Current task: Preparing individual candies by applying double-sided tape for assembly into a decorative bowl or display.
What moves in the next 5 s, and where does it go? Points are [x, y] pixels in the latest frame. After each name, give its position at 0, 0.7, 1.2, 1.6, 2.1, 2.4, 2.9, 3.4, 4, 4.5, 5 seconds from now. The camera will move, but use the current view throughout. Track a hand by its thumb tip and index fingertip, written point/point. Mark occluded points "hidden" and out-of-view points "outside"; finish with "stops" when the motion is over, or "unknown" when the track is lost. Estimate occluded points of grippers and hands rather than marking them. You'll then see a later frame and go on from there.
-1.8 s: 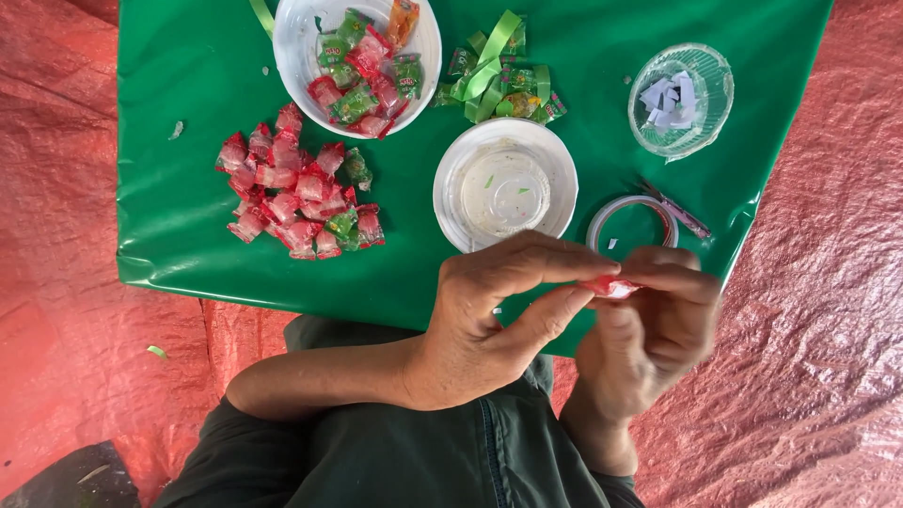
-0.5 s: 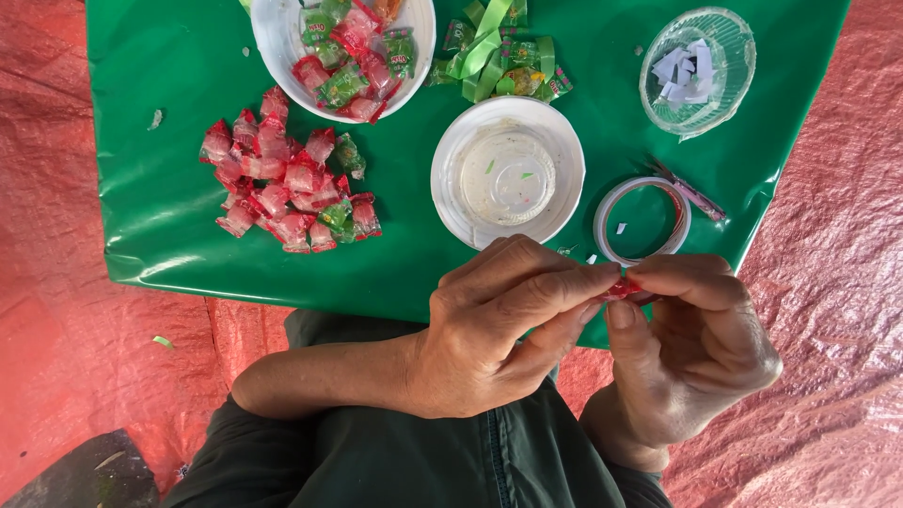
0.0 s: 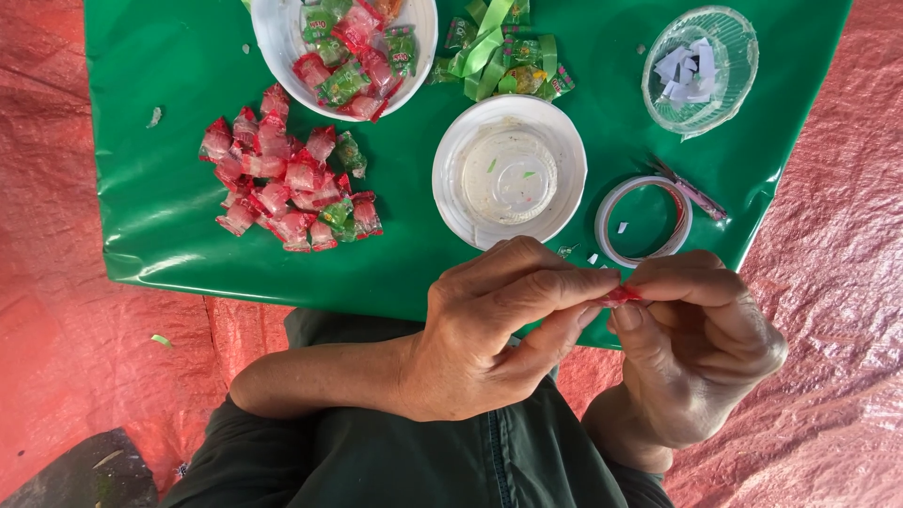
red wrapped candy: [621, 295] [616, 294] [616, 294] [612, 296] [612, 297] [608, 296] [610, 306] [608, 303] [606, 298] [602, 296] [597, 299]
left hand: [594, 304]/[613, 278] [592, 303]/[608, 279] [592, 305]/[609, 279] [586, 302]/[606, 280] [584, 304]/[604, 282] [583, 302]/[600, 281] [583, 313]/[603, 290] [578, 310]/[602, 289] [580, 309]/[601, 284] [580, 307]/[598, 287] [572, 296]/[599, 287]
right hand: [622, 306]/[649, 292] [617, 315]/[646, 293] [617, 316]/[644, 292] [622, 316]/[638, 297] [622, 313]/[638, 297] [608, 316]/[632, 296] [608, 323]/[629, 301] [611, 326]/[627, 303] [603, 313]/[629, 297] [606, 320]/[628, 292] [628, 309]/[630, 296]

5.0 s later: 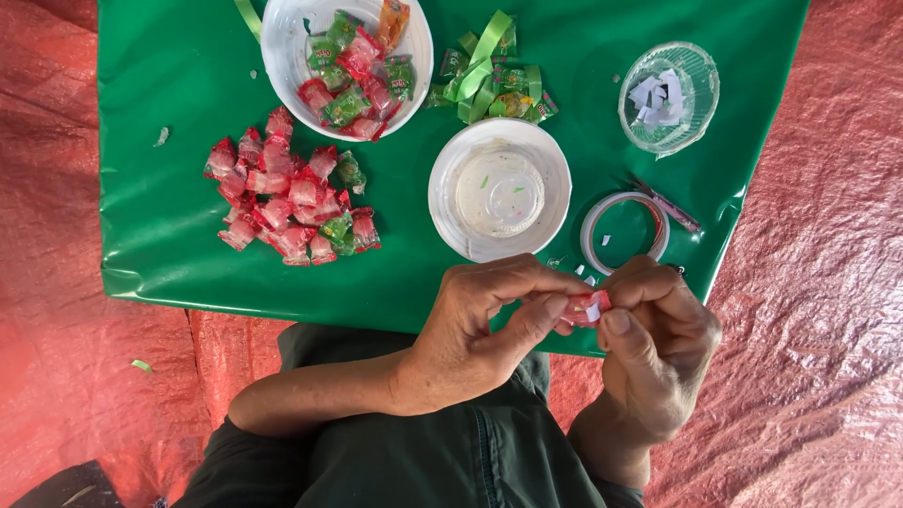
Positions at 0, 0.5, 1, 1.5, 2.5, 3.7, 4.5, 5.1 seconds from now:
red wrapped candy: [586, 308] [583, 308] [592, 310] [586, 305] [569, 306] [569, 303] [568, 299] [566, 286]
left hand: [562, 305]/[586, 296] [569, 297]/[574, 296] [581, 290]/[590, 298] [567, 317]/[592, 283] [571, 323]/[589, 302] [570, 317]/[589, 301] [567, 314]/[581, 302] [573, 300]/[573, 283]
right hand: [613, 318]/[616, 306] [607, 316]/[604, 316] [618, 318]/[613, 319] [615, 340]/[646, 312] [589, 331]/[607, 304] [585, 343]/[610, 307] [587, 340]/[608, 301] [604, 302]/[620, 301]

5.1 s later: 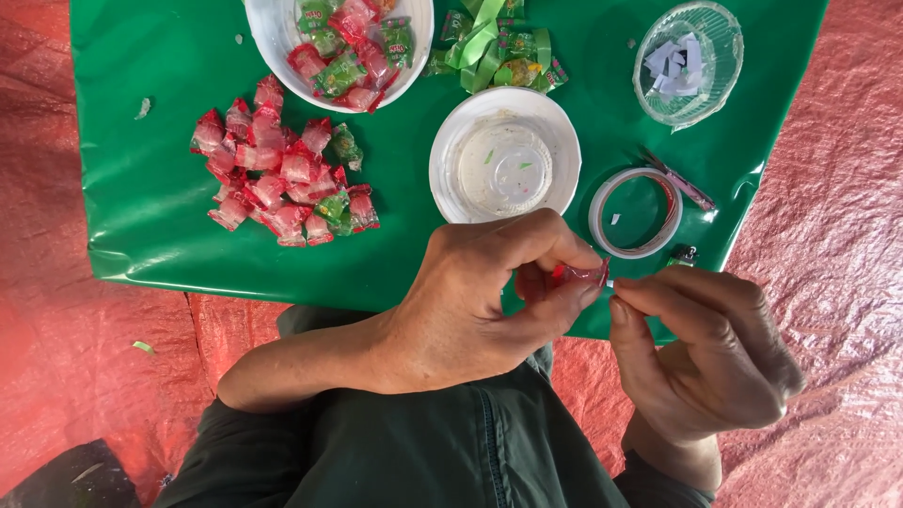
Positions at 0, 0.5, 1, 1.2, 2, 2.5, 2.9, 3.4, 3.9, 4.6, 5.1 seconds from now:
red wrapped candy: [580, 275] [579, 274] [573, 283] [578, 278] [579, 280] [580, 280] [576, 285] [597, 295] [585, 291] [593, 302] [588, 303]
left hand: [587, 290]/[588, 272] [587, 289]/[585, 267] [583, 294]/[586, 274] [583, 294]/[589, 273] [587, 295]/[592, 274] [584, 299]/[593, 278] [585, 298]/[587, 277] [584, 303]/[598, 291] [585, 309]/[604, 275] [583, 299]/[601, 285] [580, 282]/[599, 273]
right hand: [616, 288]/[634, 288] [609, 280]/[615, 282] [594, 279]/[615, 287] [594, 295]/[619, 289] [601, 283]/[618, 290] [606, 296]/[631, 296] [606, 284]/[616, 292] [636, 323]/[638, 260] [623, 298]/[619, 303] [610, 313]/[612, 307] [610, 308]/[609, 305]

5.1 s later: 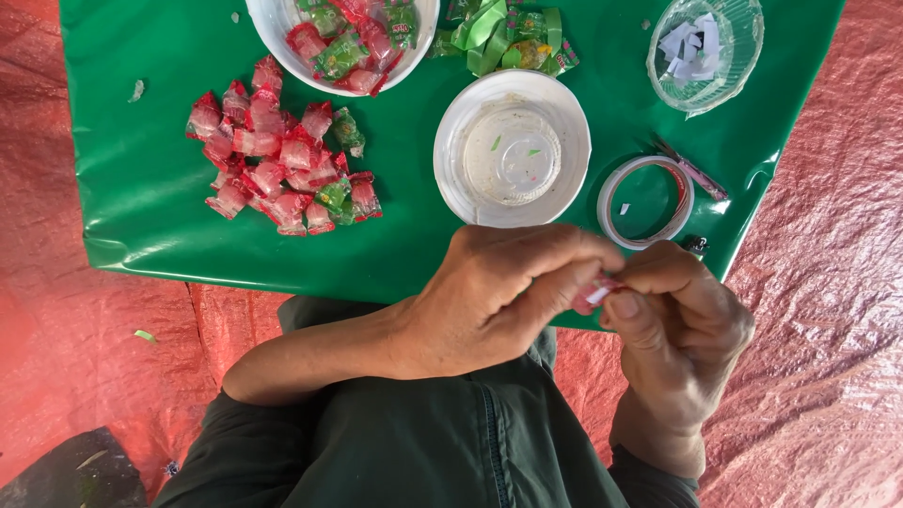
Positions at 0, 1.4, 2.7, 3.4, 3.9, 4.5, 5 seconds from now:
left hand: [589, 272]/[610, 263] [598, 325]/[612, 256] [585, 310]/[603, 284] [581, 305]/[606, 285] [579, 305]/[603, 286] [586, 322]/[597, 306] [580, 323]/[596, 301]
right hand: [618, 299]/[617, 296] [638, 300]/[651, 287] [619, 323]/[652, 283] [606, 317]/[639, 281] [604, 319]/[637, 284] [619, 331]/[635, 295] [609, 327]/[630, 294]

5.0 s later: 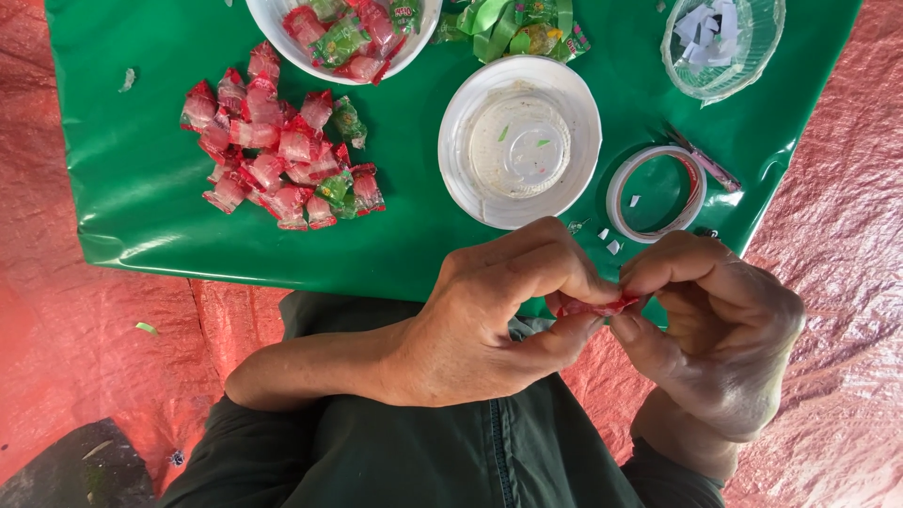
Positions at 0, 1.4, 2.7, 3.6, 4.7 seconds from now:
red wrapped candy: [601, 305] [600, 309] [616, 275] [619, 274] [614, 290]
left hand: [587, 320]/[605, 298] [584, 320]/[599, 305] [592, 287]/[602, 276] [589, 285]/[602, 278] [600, 309]/[622, 276]
right hand: [616, 323]/[639, 288] [624, 322]/[635, 294] [609, 284]/[641, 281] [616, 286]/[637, 293] [662, 210]/[675, 248]

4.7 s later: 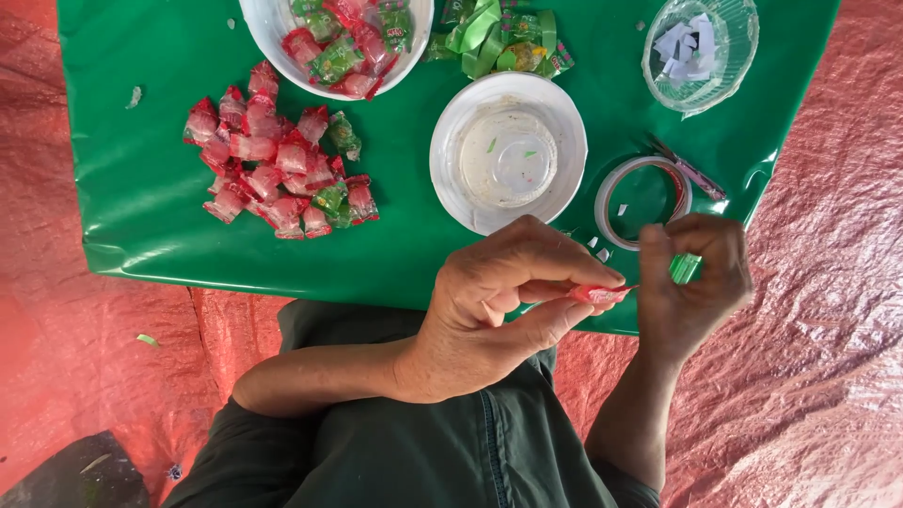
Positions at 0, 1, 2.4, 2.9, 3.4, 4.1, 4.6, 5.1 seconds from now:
red wrapped candy: [598, 295] [612, 315] hidden [618, 305] [617, 319] [623, 326] [625, 335] [618, 289]
left hand: [586, 313]/[604, 281] [590, 318]/[603, 299] [610, 342]/[615, 335] [601, 314]/[623, 288] [589, 295]/[604, 294] [596, 340]/[608, 313] [605, 347]/[604, 326] [597, 294]/[595, 274]
right hand: [650, 220]/[664, 256] [600, 331]/[633, 315] [614, 319]/[610, 353] [661, 325]/[672, 278] [620, 324]/[626, 306] [608, 333]/[625, 316] [598, 322]/[627, 330] [595, 305]/[649, 260]

